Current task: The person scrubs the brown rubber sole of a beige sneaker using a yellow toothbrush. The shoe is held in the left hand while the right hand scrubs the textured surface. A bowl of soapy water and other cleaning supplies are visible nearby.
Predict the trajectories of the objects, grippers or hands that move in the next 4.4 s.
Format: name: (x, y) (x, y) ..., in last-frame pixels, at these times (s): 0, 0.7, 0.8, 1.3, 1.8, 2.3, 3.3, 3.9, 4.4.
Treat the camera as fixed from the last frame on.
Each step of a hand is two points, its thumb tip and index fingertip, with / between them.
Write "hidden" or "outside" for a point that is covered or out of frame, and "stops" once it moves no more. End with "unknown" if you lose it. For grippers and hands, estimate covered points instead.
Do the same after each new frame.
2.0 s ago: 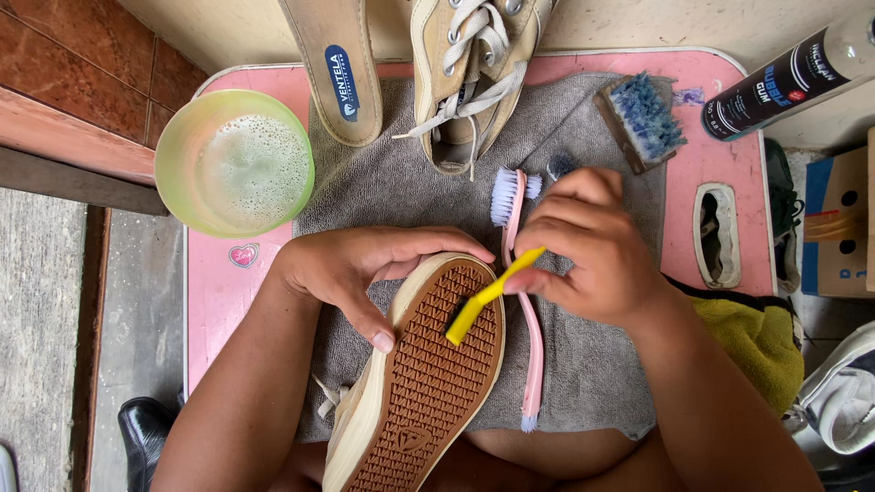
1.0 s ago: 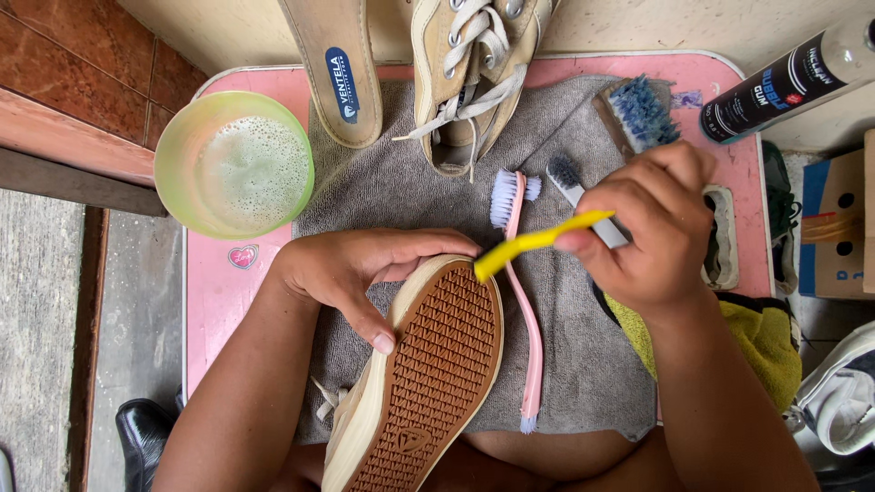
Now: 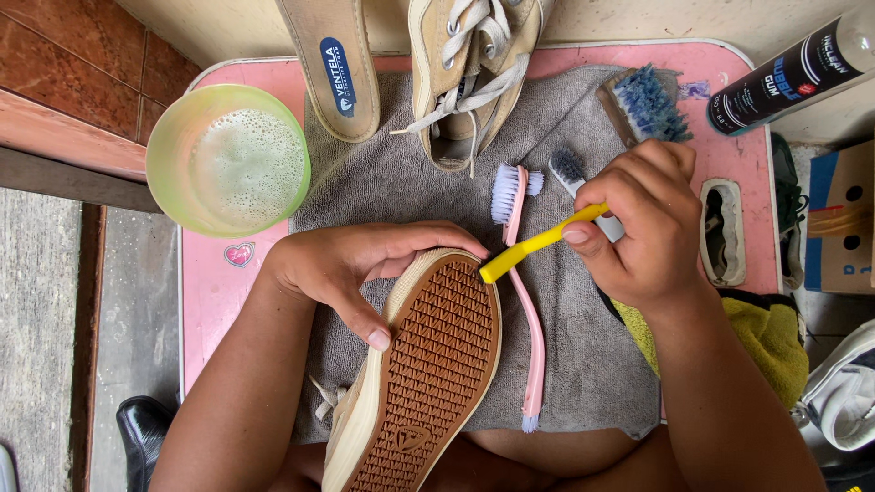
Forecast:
yellow toothbrush: (566, 228) (562, 222) (565, 236) (554, 249) (529, 286) (493, 328) (505, 274) (526, 268) (508, 315)
left hand: (384, 347)/(482, 258) (382, 347)/(477, 253) (378, 348)/(477, 257) (376, 336)/(461, 239) (379, 322)/(456, 220) (379, 325)/(457, 223) (382, 324)/(461, 227) stops
right hand: (575, 235)/(587, 213) (541, 244)/(579, 205) (561, 252)/(582, 213) (554, 254)/(573, 221) (516, 317)/(538, 269) (470, 390)/(492, 319) (480, 312)/(511, 261) (519, 291)/(550, 246) (490, 366)/(509, 300)

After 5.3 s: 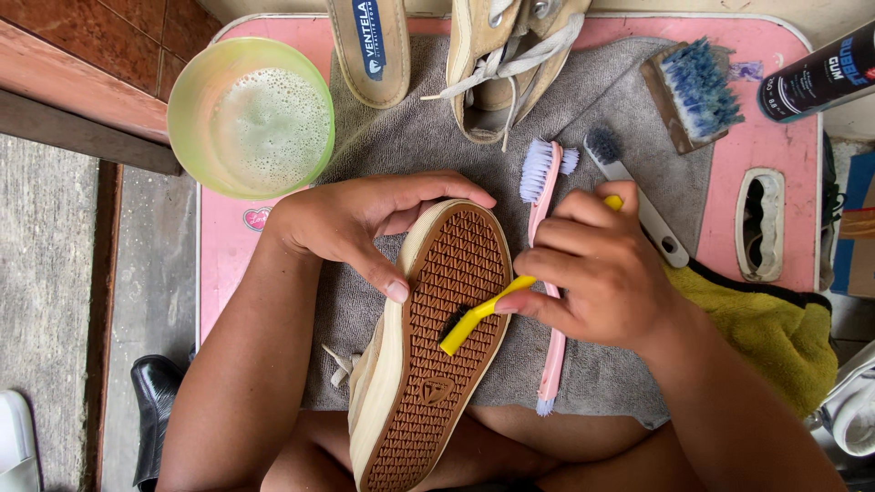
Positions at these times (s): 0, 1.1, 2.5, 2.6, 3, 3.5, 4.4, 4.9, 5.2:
yellow toothbrush: (524, 282) (536, 321) (492, 356) (513, 321) (494, 336) (498, 320) (469, 382) (469, 386) (481, 351)
right hand: (494, 310)/(532, 276) (505, 371)/(538, 318) (460, 395)/(490, 347) (470, 357)/(511, 308) (453, 368)/(504, 334) (459, 360)/(506, 307) (435, 418)/(485, 376) (430, 426)/(465, 374) (447, 387)/(491, 342)

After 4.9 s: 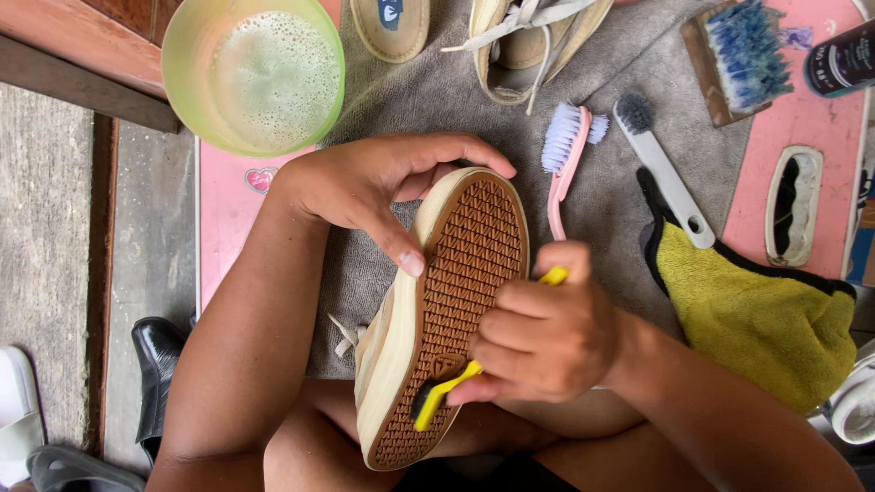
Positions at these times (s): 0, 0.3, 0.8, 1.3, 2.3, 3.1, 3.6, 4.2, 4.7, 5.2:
yellow toothbrush: (483, 361) (497, 326) (490, 337) (535, 240) (522, 269) (505, 281) (570, 204) (503, 304) (541, 238) (536, 233)
right hand: (442, 400)/(479, 348) (461, 361)/(507, 317) (462, 383)/(495, 327) (509, 272)/(541, 227) (486, 314)/(524, 259) (479, 323)/(507, 265) (531, 230)/(568, 193) (473, 346)/(512, 292) (504, 273)/(542, 226) (505, 260)/(540, 225)

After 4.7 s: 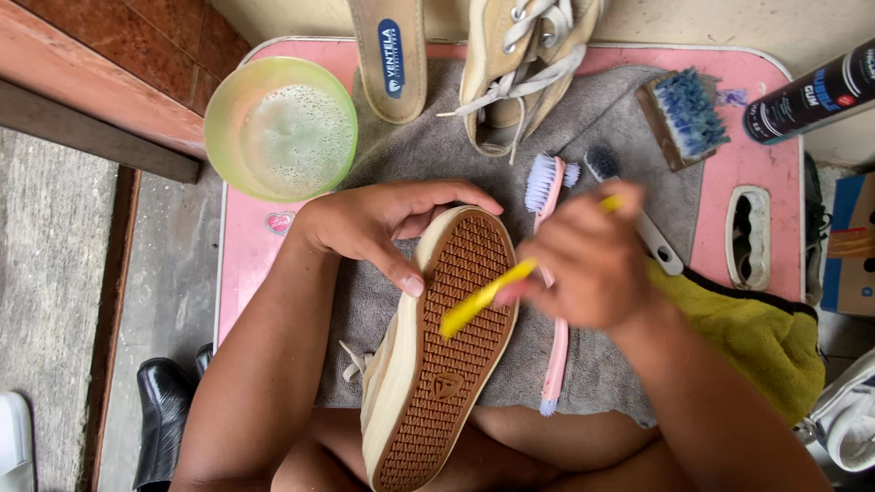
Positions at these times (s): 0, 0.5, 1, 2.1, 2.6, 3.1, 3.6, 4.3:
yellow toothbrush: (526, 268) (522, 263) (513, 272) (553, 214) (521, 285) (581, 250) (522, 324) (500, 328)
right hand: (494, 299)/(527, 258) (495, 287)/(525, 257) (491, 303)/(519, 264) (526, 225)/(555, 215) (504, 313)/(523, 280) (547, 271)/(581, 248) (490, 343)/(532, 318) (466, 356)/(505, 328)

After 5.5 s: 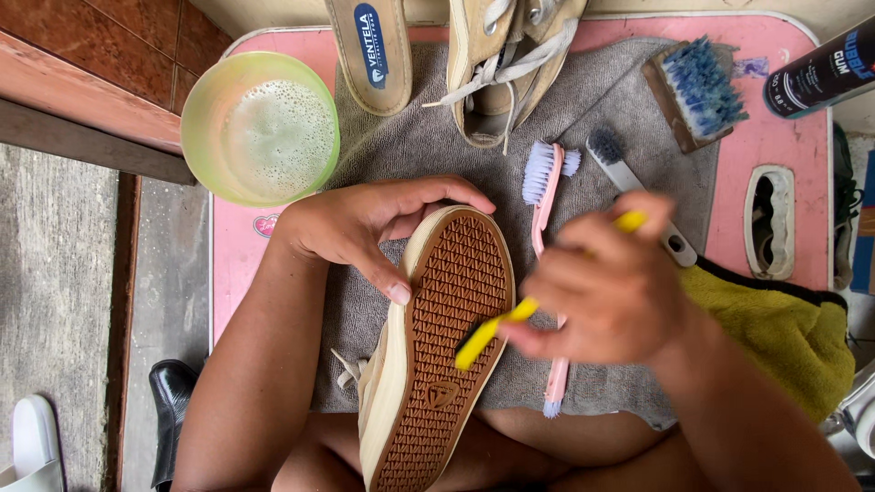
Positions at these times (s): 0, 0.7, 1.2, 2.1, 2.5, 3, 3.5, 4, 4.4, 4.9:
beige sneaker with brown rubber sole: (436, 348) (435, 346) (434, 347) (438, 346) (435, 346) (439, 344) (441, 345) (443, 361) (434, 384) (381, 231)
yellow toothbrush: (535, 301) (582, 247) (524, 314) (576, 251) (572, 253) (557, 275) (564, 290) (599, 210) (615, 200) (657, 162)
left hand: (406, 300)/(488, 211) (408, 303)/(490, 213) (404, 304)/(488, 213) (404, 300)/(488, 212) (406, 301)/(489, 213) (403, 299)/(489, 213) (406, 299)/(487, 212) (394, 339)/(495, 235) (365, 402)/(502, 259) (247, 257)/(361, 3)
right hand: (499, 321)/(543, 299) (535, 253)/(592, 249) (489, 333)/(537, 306) (541, 275)/(577, 249) (538, 278)/(572, 256) (519, 306)/(561, 275) (536, 315)/(563, 299) (575, 216)/(603, 209) (613, 192)/(617, 193) (689, 159)/(655, 160)

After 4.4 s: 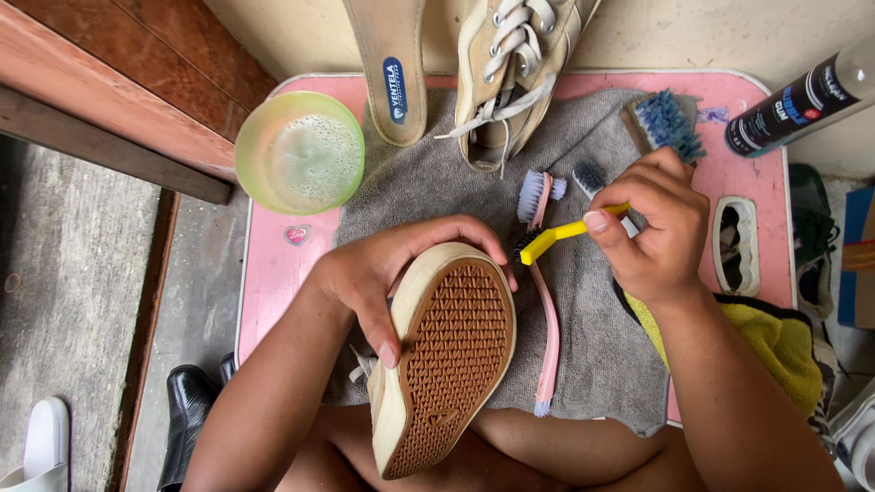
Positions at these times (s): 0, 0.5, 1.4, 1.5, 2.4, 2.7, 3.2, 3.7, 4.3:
beige sneaker with brown rubber sole: (440, 355) (406, 226) (432, 210) (433, 212) (444, 212) stops
yellow toothbrush: (595, 221) (631, 193) (604, 233) (600, 237) (554, 304) (576, 282) (584, 283) (571, 328) (573, 305)
left hand: (386, 362)/(499, 261) (312, 235)/(403, 68) (337, 144)/(402, 105) (337, 148)/(402, 108) (353, 153)/(423, 118) (353, 153)/(419, 115) (362, 154)/(423, 119) stops
right hand: (591, 213)/(598, 217) (652, 190)/(632, 193) (606, 251)/(620, 213) (598, 261)/(614, 216) (512, 332)/(557, 292) (539, 300)/(590, 276) (548, 301)/(596, 275) (543, 342)/(578, 313) (571, 278)/(604, 281)

